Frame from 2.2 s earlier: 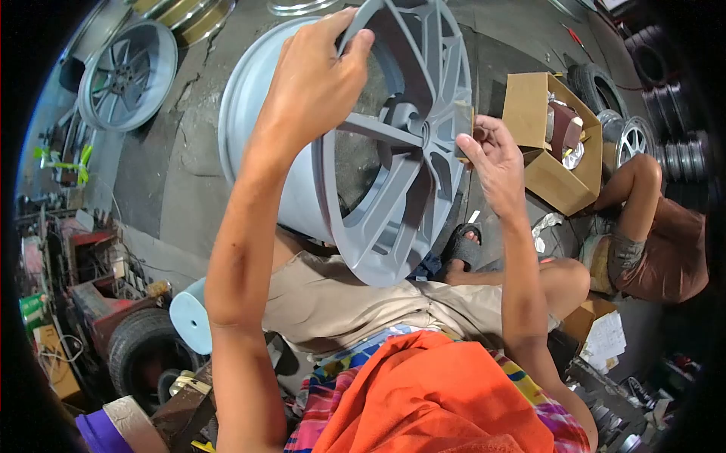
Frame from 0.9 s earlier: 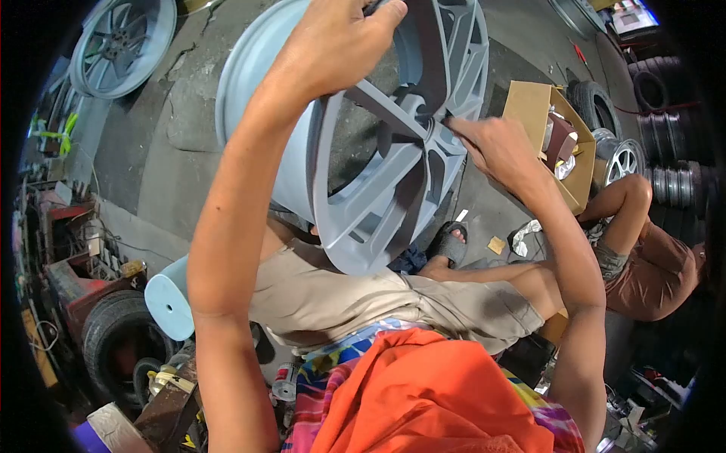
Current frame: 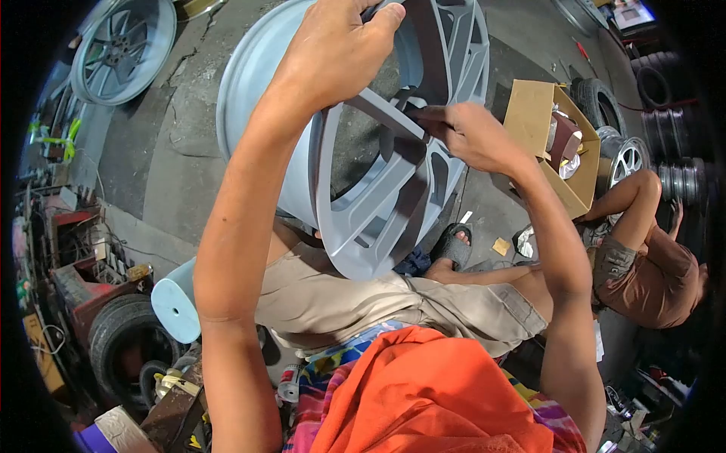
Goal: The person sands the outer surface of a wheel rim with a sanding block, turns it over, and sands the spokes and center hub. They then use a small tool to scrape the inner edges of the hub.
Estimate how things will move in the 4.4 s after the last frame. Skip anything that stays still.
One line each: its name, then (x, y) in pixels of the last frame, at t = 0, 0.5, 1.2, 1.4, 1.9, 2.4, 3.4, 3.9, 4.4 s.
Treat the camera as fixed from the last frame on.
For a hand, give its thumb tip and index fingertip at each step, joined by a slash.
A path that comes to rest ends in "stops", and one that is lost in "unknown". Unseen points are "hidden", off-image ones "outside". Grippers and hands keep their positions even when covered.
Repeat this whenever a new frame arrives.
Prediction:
gray primed wheel rim: (369, 125) (376, 124) (383, 126) (383, 126) (378, 127) (380, 127) (387, 120) (389, 122) (399, 108)
dark gray sanding pad: (417, 113) (422, 102) (429, 100) (419, 112) (421, 96) (422, 95) (432, 103) (504, 153) (551, 169)
left hand: (405, 4)/outside (414, 10)/outside (413, 9)/outside (418, 11)/outside (407, 7)/outside (412, 9)/outside (428, 4)/outside outside outside
right hand: (439, 122)/(422, 114) (450, 123)/(430, 110) (448, 126)/(431, 109) (447, 135)/(431, 120) (450, 115)/(450, 114) (443, 111)/(438, 104) (452, 149)/(449, 140) (515, 144)/(503, 149) (553, 168)/(545, 160)

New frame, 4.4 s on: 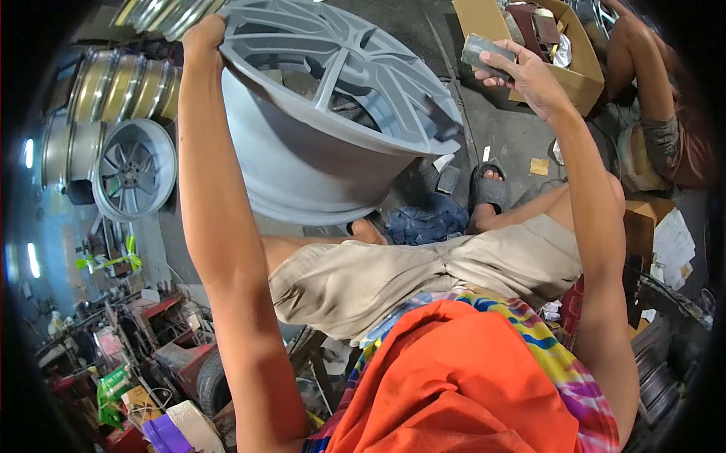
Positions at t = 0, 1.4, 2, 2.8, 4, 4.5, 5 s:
gray primed wheel rim: (335, 100) (321, 115) (277, 126) stops
dark gray sanding pad: (488, 57) (437, 76) (352, 94) (350, 94) (354, 90) (343, 84) (344, 92)
left hand: (221, 15)/(227, 19) (231, 57)/(234, 36) (240, 51)/(246, 24) (245, 48)/(251, 21) (239, 50)/(246, 24) (238, 47)/(246, 22) (233, 53)/(241, 28)
right hand: (484, 54)/(480, 53) (440, 68)/(429, 80) (359, 109)/(342, 91) (359, 103)/(356, 93) (365, 100)/(353, 87) (364, 87)/(354, 81) (354, 97)/(343, 90)

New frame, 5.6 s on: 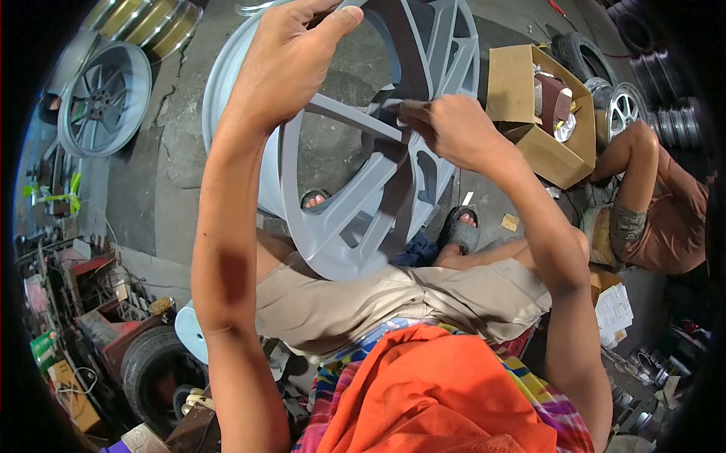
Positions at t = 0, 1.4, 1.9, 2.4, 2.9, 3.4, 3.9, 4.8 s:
gray primed wheel rim: hidden (360, 119) (369, 120) (362, 123) (359, 124) (387, 124) (379, 105) (402, 100)
dark gray sanding pad: (399, 109) (404, 105) (393, 92) (416, 109) (409, 108) (449, 140) (492, 163) (558, 159)
right hand: (418, 129)/(405, 119) (420, 116)/(408, 106) (418, 114)/(407, 104) (437, 122)/(432, 112) (429, 128)/(426, 119) (450, 149)/(452, 140) (494, 170)/(495, 159) (559, 163)/(564, 146)

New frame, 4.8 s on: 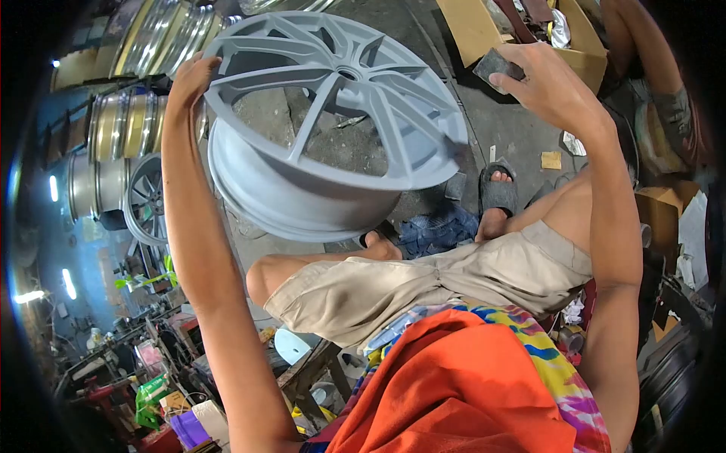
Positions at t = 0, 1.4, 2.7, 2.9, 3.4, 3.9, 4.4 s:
gray primed wheel rim: (332, 113) (313, 145) (328, 122) (326, 123) (304, 131) (295, 135) (297, 131)
dark gray sanding pad: (498, 70) (473, 72) (439, 80) (405, 63) (285, 54) (262, 68) (258, 75)
left hand: (218, 60)/(218, 59) (199, 64)/(202, 72) (201, 93)/(197, 97) (205, 83)/(205, 73) (226, 96)/(222, 65) (236, 87)/(235, 82) (238, 84)/(240, 81)
right hand: (499, 75)/(498, 51) (472, 76)/(475, 46) (443, 88)/(443, 67) (415, 68)/(425, 50) (291, 52)/(285, 40) (267, 38)/(281, 61) (265, 56)/(270, 54)

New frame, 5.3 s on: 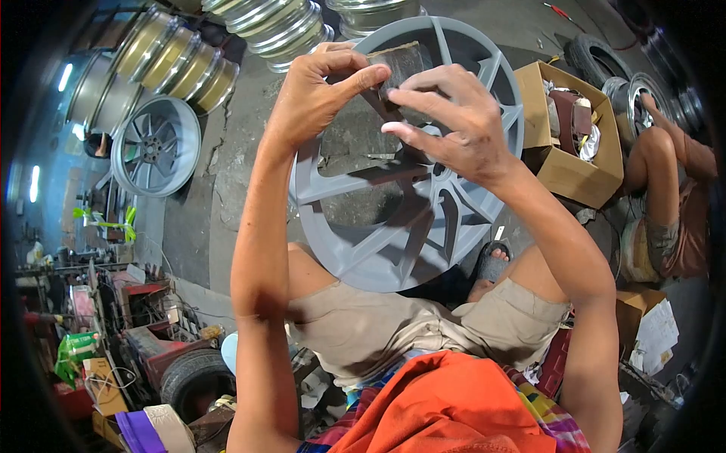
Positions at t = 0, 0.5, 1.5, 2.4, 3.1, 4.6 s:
dark gray sanding pad: (397, 70) (396, 101) (400, 107) (412, 90) (400, 111) (393, 116)
left hand: (383, 79)/(376, 80) (390, 90)/(382, 91) (395, 92)/(380, 98) (395, 91)/(389, 90) (387, 99)/(376, 97) (389, 105)/(378, 102)
right hand: (401, 115)/(402, 94) (406, 93)/(414, 76) (420, 90)/(424, 113) (425, 91)/(425, 94) (432, 109)/(411, 91) (412, 112)/(421, 99)

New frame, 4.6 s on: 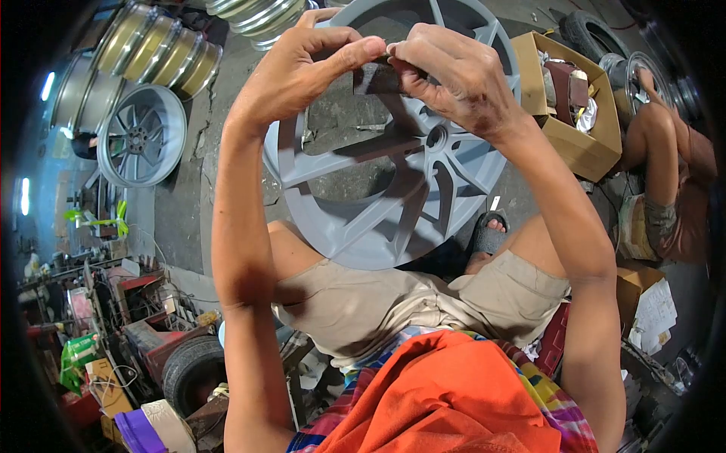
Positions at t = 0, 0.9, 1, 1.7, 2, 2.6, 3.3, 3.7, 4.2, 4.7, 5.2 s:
gray primed wheel rim: (397, 136) (394, 135) (393, 134) (396, 137) (395, 138) (392, 140) (409, 136) (406, 138) (415, 142) (424, 140) (423, 142)
dark gray sanding pad: (379, 75) (385, 61) (383, 62) (386, 58) (380, 56) (448, 131) (432, 126) stops
left hand: (374, 63)/(362, 63) (372, 60)/(366, 58) (373, 63)/(368, 61) (372, 51)/(369, 59) (368, 52)/(365, 60) (355, 28)/(357, 15) (358, 35)/(350, 27) (358, 40)/(351, 27) (354, 42)/(341, 27) (352, 37)/(346, 28) (359, 38)/(354, 26)
right hand: (399, 69)/(409, 56) (405, 57)/(390, 45) (403, 55)/(386, 44) (403, 60)/(386, 47) (388, 73)/(373, 37) (453, 137)/(450, 122) (442, 137)/(443, 135) (442, 131)/(445, 127) (446, 137)/(446, 131) (450, 150)/(446, 138) (449, 135)/(446, 126)

